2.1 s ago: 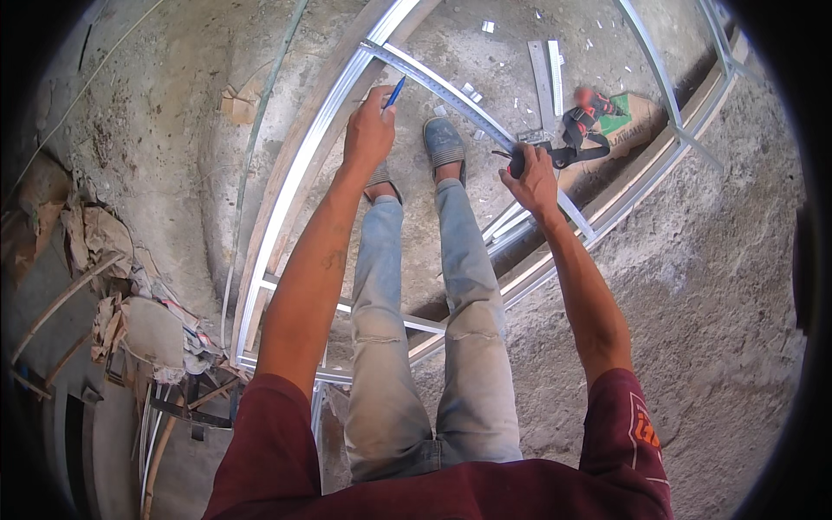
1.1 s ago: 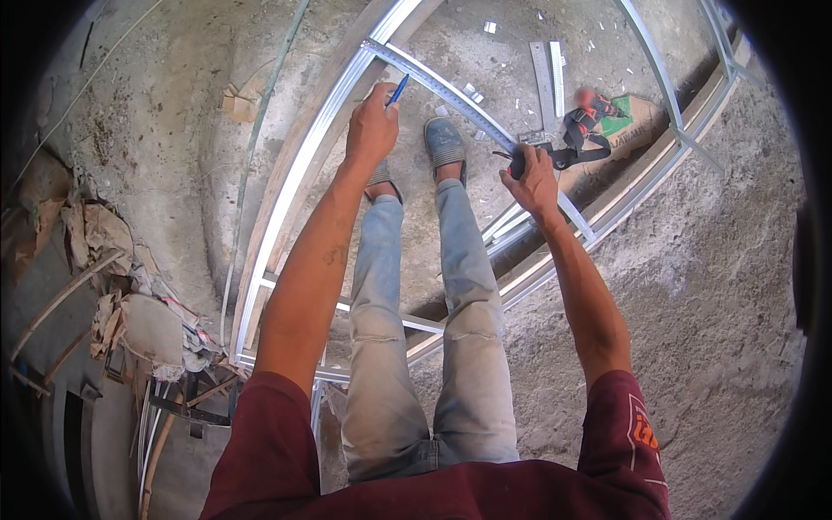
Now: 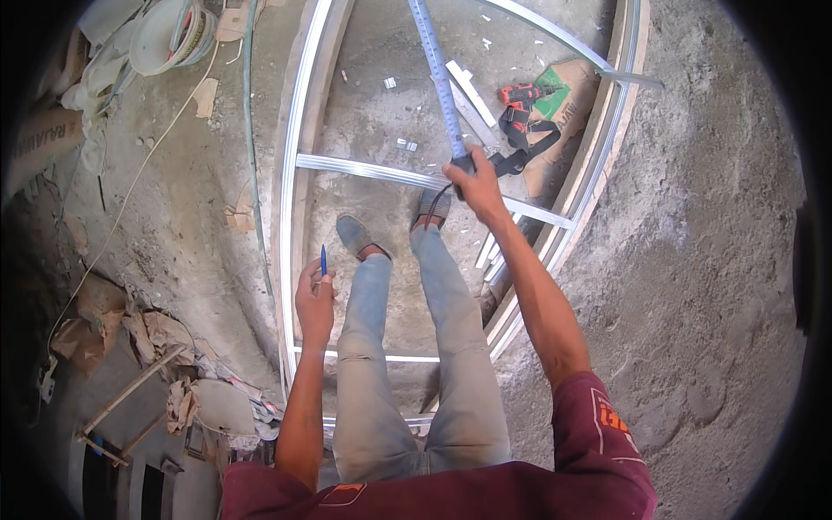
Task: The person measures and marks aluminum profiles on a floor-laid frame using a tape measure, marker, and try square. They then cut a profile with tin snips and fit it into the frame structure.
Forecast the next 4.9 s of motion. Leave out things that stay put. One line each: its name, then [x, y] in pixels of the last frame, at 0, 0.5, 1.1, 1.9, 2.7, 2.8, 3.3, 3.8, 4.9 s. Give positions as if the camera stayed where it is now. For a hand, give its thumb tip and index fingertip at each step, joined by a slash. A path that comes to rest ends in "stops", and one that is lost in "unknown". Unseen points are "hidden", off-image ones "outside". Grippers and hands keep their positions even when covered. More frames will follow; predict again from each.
blue marker pen: [324, 264] [386, 263] [393, 220] [508, 242] [533, 232] [535, 231] [561, 268] [520, 250] [542, 297]
red and black tape measure: [463, 168] [437, 159] [415, 152] stops
steel try square: [473, 120] [473, 120] [474, 115] [519, 190] [570, 183] [569, 185] [589, 254] [555, 278] [563, 323]
left hand: [328, 276]/[322, 260] [390, 269]/[379, 259] [399, 219]/[387, 212] [508, 248]/[505, 236] [530, 223]/[532, 212] [528, 220]/[533, 210] [542, 254]/[577, 226] [562, 293]/[549, 265] [540, 337]/[565, 309]
right hand: [443, 170]/[456, 151] [424, 137]/[447, 110] [487, 139]/[490, 134] [493, 262]/[491, 253] [529, 226]/[524, 219] [531, 224]/[525, 219] [561, 272]/[560, 262] [521, 247]/[519, 236] [540, 295]/[535, 280]

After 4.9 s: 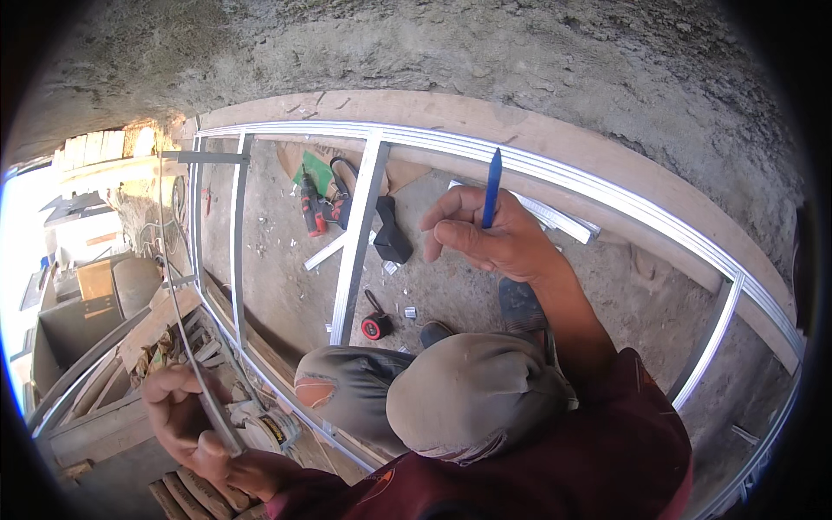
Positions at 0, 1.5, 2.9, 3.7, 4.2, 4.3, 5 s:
blue marker pen: [491, 192] [425, 187] [403, 209] [402, 213] [398, 210] [399, 209] [412, 208]
steel try square: [195, 364] [308, 186] [307, 196] [302, 208] [298, 208] [298, 205] [301, 200]
left hand: [222, 426]/[188, 358] [380, 235]/[385, 205] [360, 188]/[354, 185] [357, 194]/[350, 191] stops
right hand: [443, 229]/[430, 231] [397, 188]/[388, 188] [380, 215]/[379, 215] [378, 220]/[382, 224] [377, 219]/[379, 226] [377, 219]/[379, 227] [394, 209]/[393, 217]

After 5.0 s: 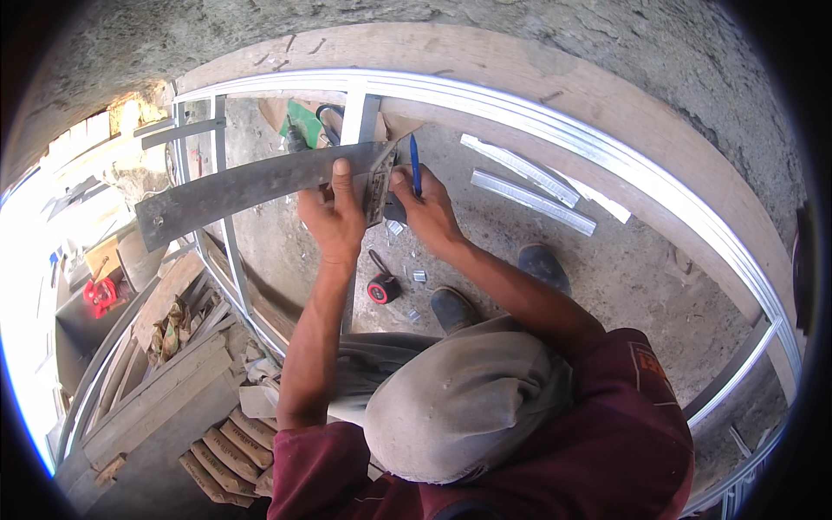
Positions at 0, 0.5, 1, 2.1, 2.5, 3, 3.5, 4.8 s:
blue marker pen: [416, 169] [429, 179] [401, 144] [364, 87] [471, 196] outside [714, 503] [719, 422]
steel try square: [276, 178] [278, 178] [276, 175] [272, 167] [225, 246] outside [688, 490] [707, 398]
left hand: [338, 162]/[331, 156] [340, 162]/[334, 154] [343, 160]/[337, 155] [344, 156]/[337, 150] [286, 220]/[288, 210] outside [726, 472]/[714, 459] [729, 370]/[716, 355]
right hand: [393, 173]/[393, 180] [420, 191]/[419, 194] [425, 155]/[423, 147] [404, 99]/[400, 87] [468, 223]/[488, 205] outside [704, 518]/[711, 506] [722, 422]/[718, 410]

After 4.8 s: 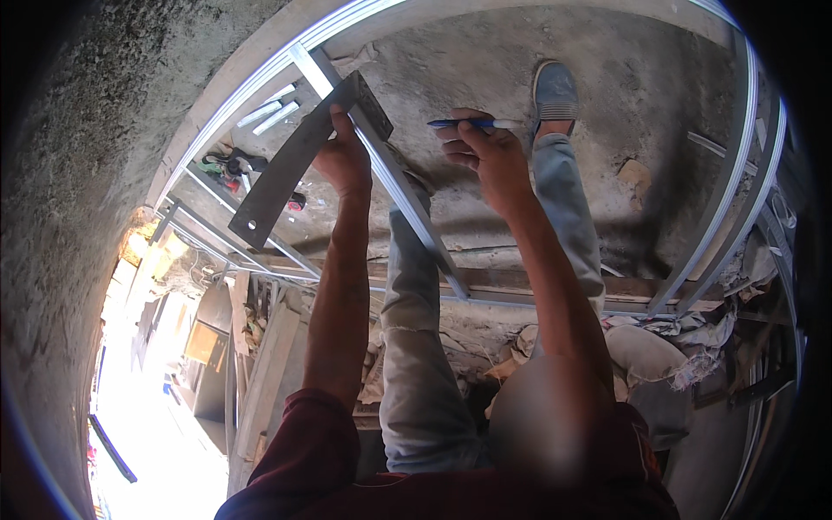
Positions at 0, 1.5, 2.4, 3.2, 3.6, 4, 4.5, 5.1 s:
blue marker pen: [473, 123] [399, 60] [386, 54] [374, 58] [559, 112] [660, 368] [771, 236] [777, 188]
steel try square: [302, 149] [299, 149] [298, 153] [296, 159] [317, 154] [426, 173] [728, 129] [724, 78]
left hand: [336, 104]/[329, 106] [337, 100]/[337, 100] [341, 102]/[335, 101] [339, 107]/[337, 104] [349, 111]/[342, 108] [566, 161]/[548, 153] [753, 127]/[739, 109] [745, 82]/[724, 68]
right hand: [462, 122]/[452, 116] [382, 59]/[380, 57] [370, 55]/[370, 58] [360, 63]/[361, 67] [553, 106]/[541, 99] [677, 359]/[671, 351] [778, 228]/[766, 223] [782, 180]/[770, 178]

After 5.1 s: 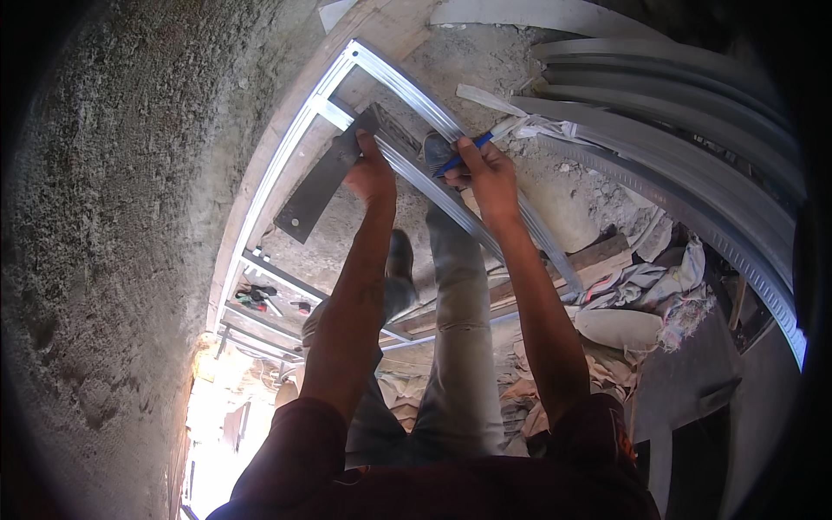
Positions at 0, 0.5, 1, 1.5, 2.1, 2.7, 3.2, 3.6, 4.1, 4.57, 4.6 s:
blue marker pen: [471, 148] [456, 131] [462, 136] [443, 116] [435, 110] [443, 125] [429, 142] [420, 150] [425, 146] [446, 104] [443, 102]
steel try square: [331, 169] [343, 183] [346, 183] [355, 184] [342, 184] stops
right hand: [462, 138]/[454, 152] [450, 119]/[442, 137] [459, 120]/[448, 137] [439, 103]/[431, 120] [429, 104]/[424, 113] [428, 114]/[420, 130] [423, 149]/[424, 148] [414, 157]/[417, 159] [419, 152]/[425, 157] [434, 88]/[425, 110] [432, 87]/[423, 108]

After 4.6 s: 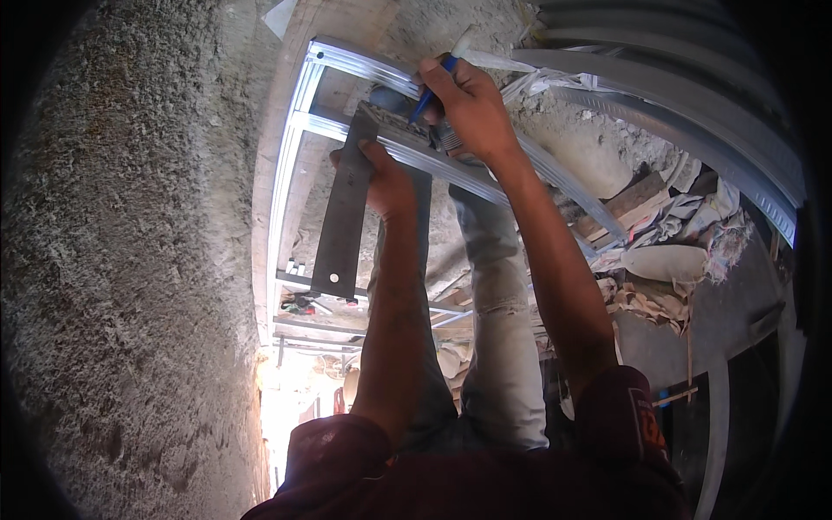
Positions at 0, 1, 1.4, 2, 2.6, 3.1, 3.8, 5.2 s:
blue marker pen: [438, 81] [372, 84] [369, 79] [516, 154] [542, 269] [564, 269] [582, 274] [600, 260]
steel try square: [347, 195] [348, 197] [349, 196] [391, 216] [541, 260] [535, 273] [565, 266] [548, 265]
left hand: [364, 142]/[358, 145] [364, 136]/[359, 142] [367, 138]/[365, 145] [412, 167]/[406, 165] [520, 293]/[535, 271] [556, 254]/[572, 241] [562, 222]/[571, 208] [563, 217]/[557, 207]
right hand: [420, 67]/[417, 92] [362, 104]/[376, 97] [357, 100]/[376, 98] [499, 173]/[496, 159] [520, 264]/[539, 244] [557, 268]/[559, 255] [577, 279]/[569, 273] [607, 248]/[593, 244]

